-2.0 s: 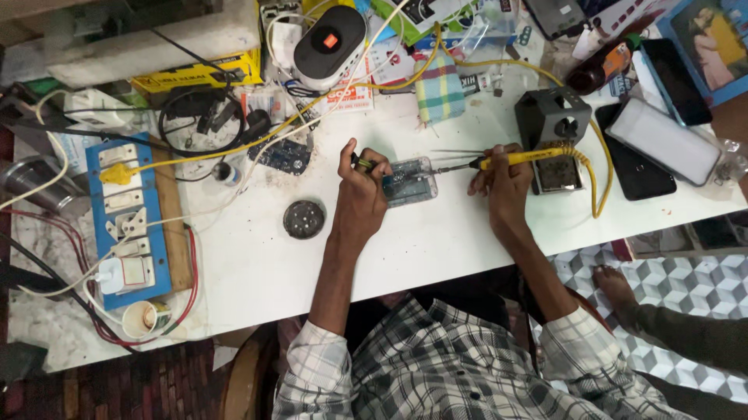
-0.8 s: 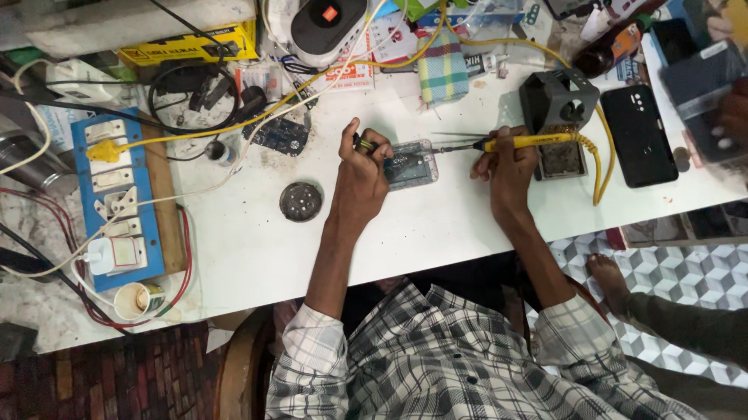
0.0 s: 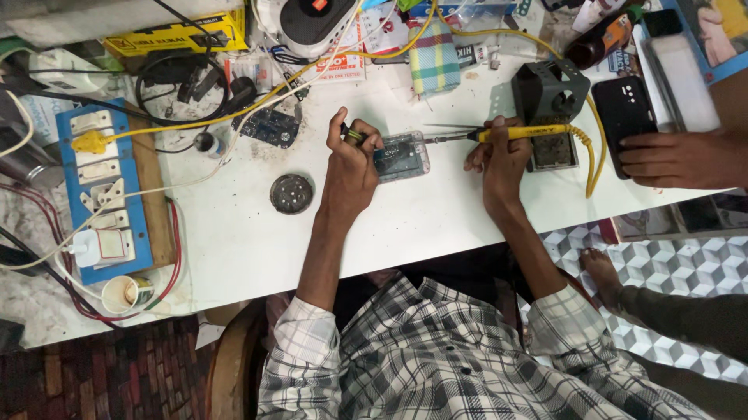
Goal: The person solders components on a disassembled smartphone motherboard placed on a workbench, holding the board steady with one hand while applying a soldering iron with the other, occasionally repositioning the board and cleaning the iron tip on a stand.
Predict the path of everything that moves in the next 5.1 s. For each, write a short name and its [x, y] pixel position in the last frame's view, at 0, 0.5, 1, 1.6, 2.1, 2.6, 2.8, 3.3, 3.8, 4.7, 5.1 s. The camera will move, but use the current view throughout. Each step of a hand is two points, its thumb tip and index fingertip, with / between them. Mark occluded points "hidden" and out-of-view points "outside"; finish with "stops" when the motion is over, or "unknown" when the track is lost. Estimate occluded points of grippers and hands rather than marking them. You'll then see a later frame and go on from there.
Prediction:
left hand: [370, 139]/[343, 108] [370, 137]/[343, 106] [371, 141]/[346, 110] [369, 144]/[343, 110] [370, 144]/[344, 112] [368, 151]/[377, 148] [370, 145]/[366, 132] [370, 145]/[349, 116] [370, 149]/[351, 115] [370, 144]/[349, 116] [368, 141]/[342, 112]

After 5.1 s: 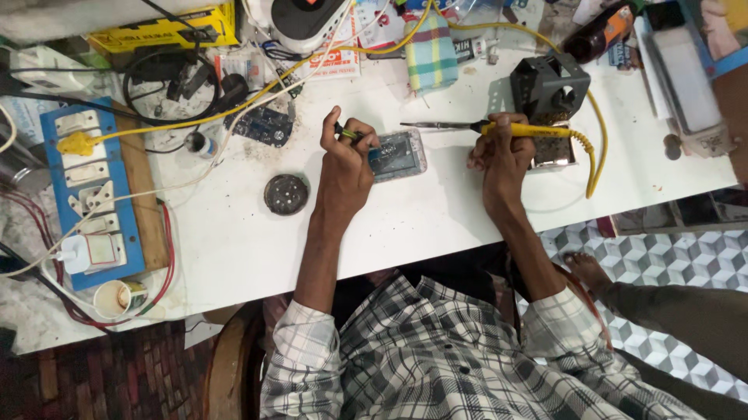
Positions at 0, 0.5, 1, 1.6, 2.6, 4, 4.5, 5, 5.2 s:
yellow soldering iron: [506, 128] [511, 127] [506, 131] [502, 129] [513, 130] [518, 127] [529, 129] stops
green and black screwdriver: [348, 134] [344, 134] [349, 139] [354, 136] [354, 136] [349, 150] [361, 161] [388, 142] [363, 141]
disassembled smartphone: [393, 157] [393, 157] [393, 157] [393, 157] [393, 157] [402, 181] [416, 189] [419, 189] [404, 183]
left hand: [364, 138]/[337, 108] [361, 137]/[334, 110] [365, 141]/[339, 113] [366, 142]/[341, 108] [366, 140]/[336, 112] [359, 154]/[337, 132] [376, 159]/[351, 136] [401, 148]/[381, 117] [378, 148]/[352, 121]
right hand: [506, 117]/[491, 122] [506, 118]/[490, 122] [503, 119]/[489, 127] [498, 117]/[481, 130] [512, 116]/[495, 129] [518, 112]/[499, 122] [536, 115]/[514, 125] [546, 117]/[520, 124] [543, 117]/[518, 126]

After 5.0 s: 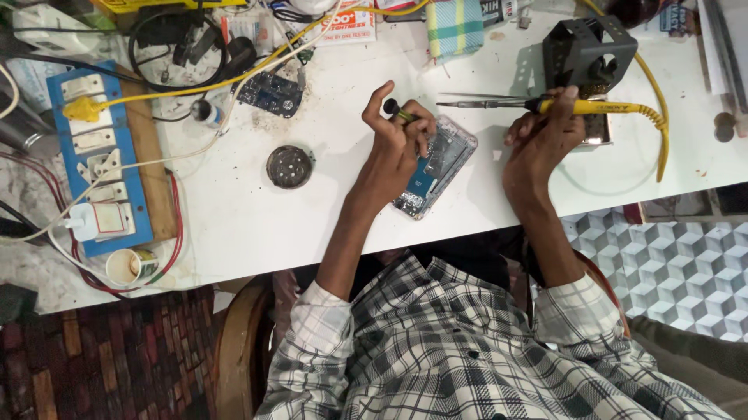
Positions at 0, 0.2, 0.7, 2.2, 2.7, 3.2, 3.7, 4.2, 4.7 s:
yellow soldering iron: [565, 106] [561, 107] [562, 104] [564, 103] [562, 102] [558, 102] [540, 107] [532, 90] [511, 86]
green and black screwdriver: [403, 115] [377, 113] [335, 138] [346, 104] [358, 95] [327, 101] [318, 98] [331, 98] [343, 102]
disassembled smartphone: [434, 167] [418, 159] [402, 154] [401, 154] [402, 152] [393, 147] stops
left hand: [417, 121]/[397, 87] [393, 121]/[366, 92] [351, 130]/[313, 115] [364, 104]/[328, 79] [367, 105]/[345, 83] [344, 99]/[312, 84] [329, 94]/[308, 71] [344, 95]/[322, 66] [355, 99]/[333, 71]
right hand: [579, 91]/[548, 98] [575, 91]/[547, 101] [574, 89]/[547, 100] [577, 87]/[547, 97] [574, 86]/[547, 98] [565, 87]/[541, 102] [545, 89]/[527, 105] [532, 72]/[519, 91] [508, 69]/[499, 92]

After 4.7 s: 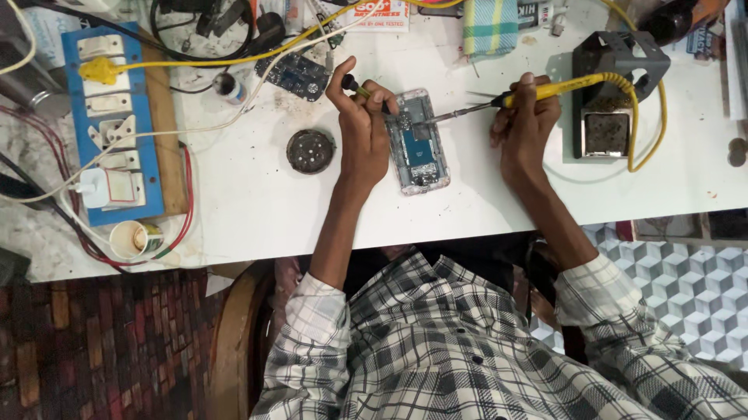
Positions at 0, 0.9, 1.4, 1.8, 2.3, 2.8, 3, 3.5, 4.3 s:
green and black screwdriver: [363, 92] [365, 98] [368, 99] [370, 98] [374, 103] [371, 95] [370, 94] [362, 92] [369, 93]
left hand: [376, 90]/[356, 60] [376, 98]/[356, 67] [376, 104]/[357, 70] [378, 108]/[358, 70] [381, 117]/[365, 79] [380, 96]/[364, 66] [372, 111]/[361, 66] [378, 97]/[354, 68] [377, 101]/[358, 67]

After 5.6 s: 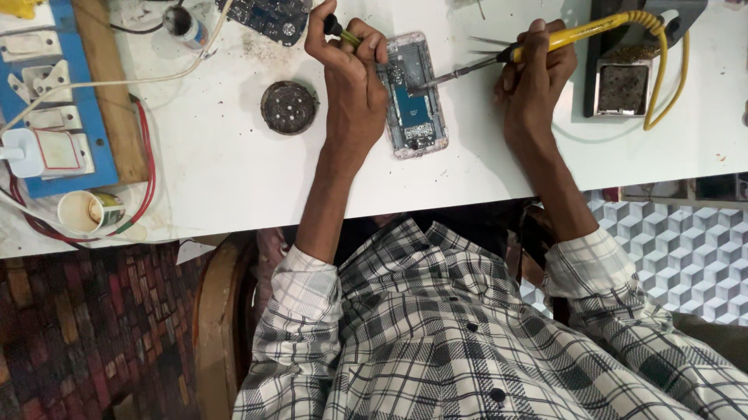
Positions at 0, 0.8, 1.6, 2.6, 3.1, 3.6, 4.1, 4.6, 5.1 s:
left hand: [362, 50]/[338, 8] [361, 46]/[338, 6] [363, 40]/[337, 2] [361, 45]/[339, 4] [363, 42]/[334, 3] [362, 41]/[334, 3] [360, 45]/[335, 1] [364, 39]/[335, 2] [360, 35]/outside
right hand: [542, 26]/[527, 49] [539, 21]/[523, 45] [543, 22]/[524, 39] [545, 23]/[525, 42] [537, 25]/[518, 43] [539, 24]/[522, 48] [535, 25]/[517, 44] [533, 27]/[515, 37] [532, 26]/[513, 46]

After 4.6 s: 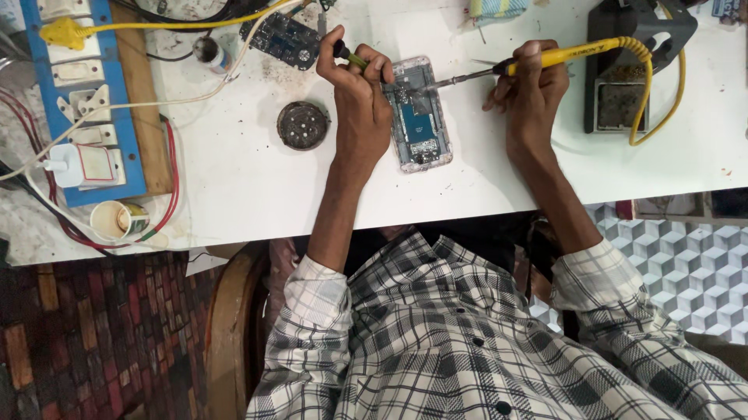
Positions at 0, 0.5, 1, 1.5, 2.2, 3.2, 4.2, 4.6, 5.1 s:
yellow soldering iron: [534, 62] [535, 60] [533, 60] [536, 62] [550, 63] [582, 112] [570, 173] [577, 181] [565, 179]
green and black screwdriver: [356, 61] [354, 58] [355, 59] [356, 60] [334, 64] [284, 154] [393, 196] [390, 207] [390, 198]
round dark metal tin: [303, 125] [303, 125] [303, 125] [303, 125] [303, 125] [302, 129] [414, 146] [409, 144] [419, 139]
left hand: [373, 63]/[347, 30] [370, 59]/[345, 29] [372, 61]/[347, 30] [371, 63]/[346, 29] [350, 64]/[351, 39] [333, 151]/[279, 124] [409, 169]/[401, 128] [410, 168]/[395, 136] [422, 167]/[395, 123]
right hand: [534, 50]/[518, 59] [533, 49]/[516, 67] [530, 48]/[514, 60] [538, 48]/[520, 66] [552, 45]/[535, 64] [602, 86]/[589, 120] [572, 170]/[557, 158] [570, 177]/[561, 166] [580, 178]/[547, 172]

